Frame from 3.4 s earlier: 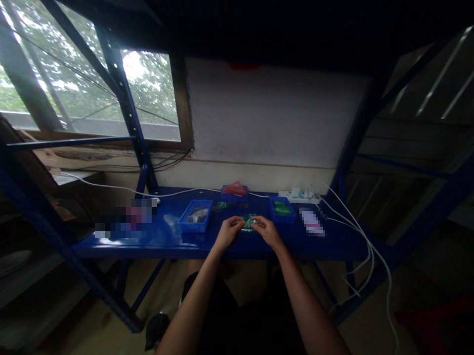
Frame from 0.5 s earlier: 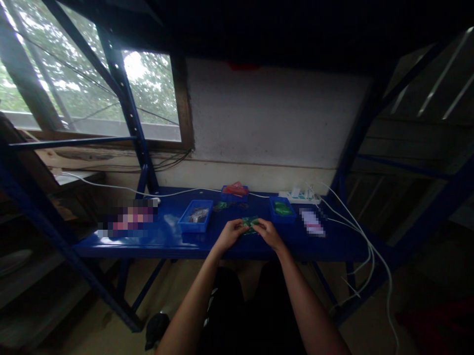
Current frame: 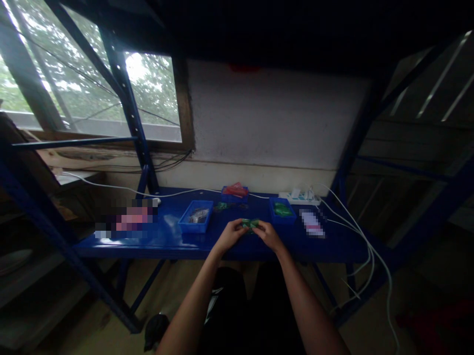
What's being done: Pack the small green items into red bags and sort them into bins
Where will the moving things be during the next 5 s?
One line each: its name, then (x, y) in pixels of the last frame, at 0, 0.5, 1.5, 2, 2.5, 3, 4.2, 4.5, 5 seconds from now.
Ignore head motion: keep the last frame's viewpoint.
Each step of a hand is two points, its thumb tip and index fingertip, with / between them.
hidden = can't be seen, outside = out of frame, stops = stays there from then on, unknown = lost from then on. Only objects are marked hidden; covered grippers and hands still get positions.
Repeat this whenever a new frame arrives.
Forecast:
left hand: (251, 227)/(251, 225) (250, 226)/(248, 226) (247, 220)/(243, 219) (244, 216)/(246, 225) (249, 225)/(247, 229) (251, 228)/(248, 228) (251, 227)/(248, 228) (251, 225)/(251, 224) (248, 223)/(248, 216)

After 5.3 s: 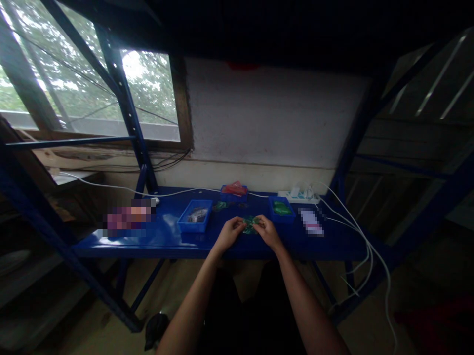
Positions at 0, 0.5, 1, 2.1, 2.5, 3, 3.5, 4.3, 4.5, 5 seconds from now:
small clear plastic bag: (243, 205) (243, 205) (243, 205) (243, 205) (242, 209) (247, 217) (247, 227) stops
left hand: (248, 223)/(246, 225) (245, 222)/(244, 221) (245, 222)/(244, 219) (242, 223)/(244, 220) (237, 219)/(239, 216) (239, 220)/(240, 217) (247, 223)/(245, 225) (248, 223)/(245, 229) stops
right hand: (253, 224)/(253, 221) (253, 222)/(253, 221) (257, 223)/(253, 223) (250, 219)/(245, 216) (241, 213)/(241, 207) (248, 215)/(245, 220) (246, 224)/(244, 225) (247, 226)/(246, 226) (249, 224)/(248, 225) (249, 224)/(250, 229)

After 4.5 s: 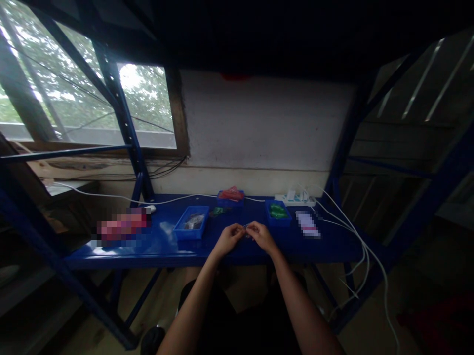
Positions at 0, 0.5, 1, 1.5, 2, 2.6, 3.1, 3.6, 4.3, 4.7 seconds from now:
small clear plastic bag: (245, 233) (245, 234) (244, 234) (245, 229) (246, 223) (245, 224) (244, 224) (244, 222) (243, 225) (233, 219)
left hand: (247, 230)/(245, 232) (245, 231)/(244, 235) (242, 230)/(242, 236) (244, 228)/(243, 228) (242, 224)/(242, 229) (245, 228)/(242, 232) (243, 227)/(242, 232) (244, 227)/(245, 228) (243, 231)/(243, 228) (234, 223)/(230, 214)

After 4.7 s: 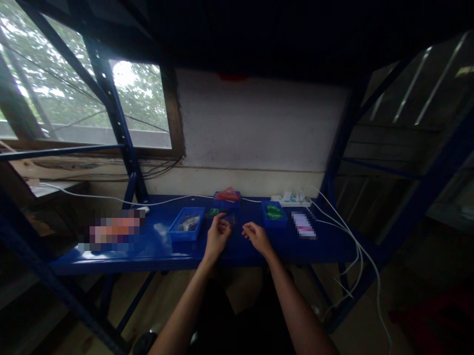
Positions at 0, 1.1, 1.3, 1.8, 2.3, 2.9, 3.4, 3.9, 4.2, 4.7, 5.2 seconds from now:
small clear plastic bag: (230, 220) hidden hidden (209, 214) stops
small clear bag of green items: (213, 212) (219, 210) (220, 209) (240, 225) (241, 225) (241, 224) (244, 226) (242, 224) (239, 225) (242, 228) (242, 229)
left hand: (230, 225)/(226, 215) (222, 213)/(224, 215) (225, 210)/(227, 212) (236, 223)/(237, 224) (241, 227)/(238, 224) (246, 231)/(244, 223) (242, 233)/(244, 223) (242, 226)/(241, 223) (241, 223)/(239, 227) stops
right hand: (244, 225)/(242, 229) (243, 227)/(243, 231) (244, 227)/(242, 231) (243, 228)/(244, 222) (245, 228)/(246, 227) (244, 228)/(245, 230) (244, 230)/(243, 217) (247, 224)/(245, 223) (246, 225)/(245, 229) stops

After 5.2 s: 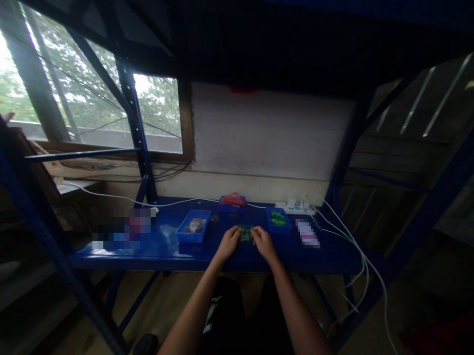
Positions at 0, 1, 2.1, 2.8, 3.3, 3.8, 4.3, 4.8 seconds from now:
left hand: (244, 227)/(242, 234) (244, 229)/(245, 234) (242, 233)/(244, 231) (244, 233)/(244, 232) (242, 236)/(245, 232) (245, 235)/(245, 232) stops
right hand: (251, 228)/(251, 234) (250, 230)/(250, 234) (248, 232)/(249, 231) (245, 235)/(248, 230) stops

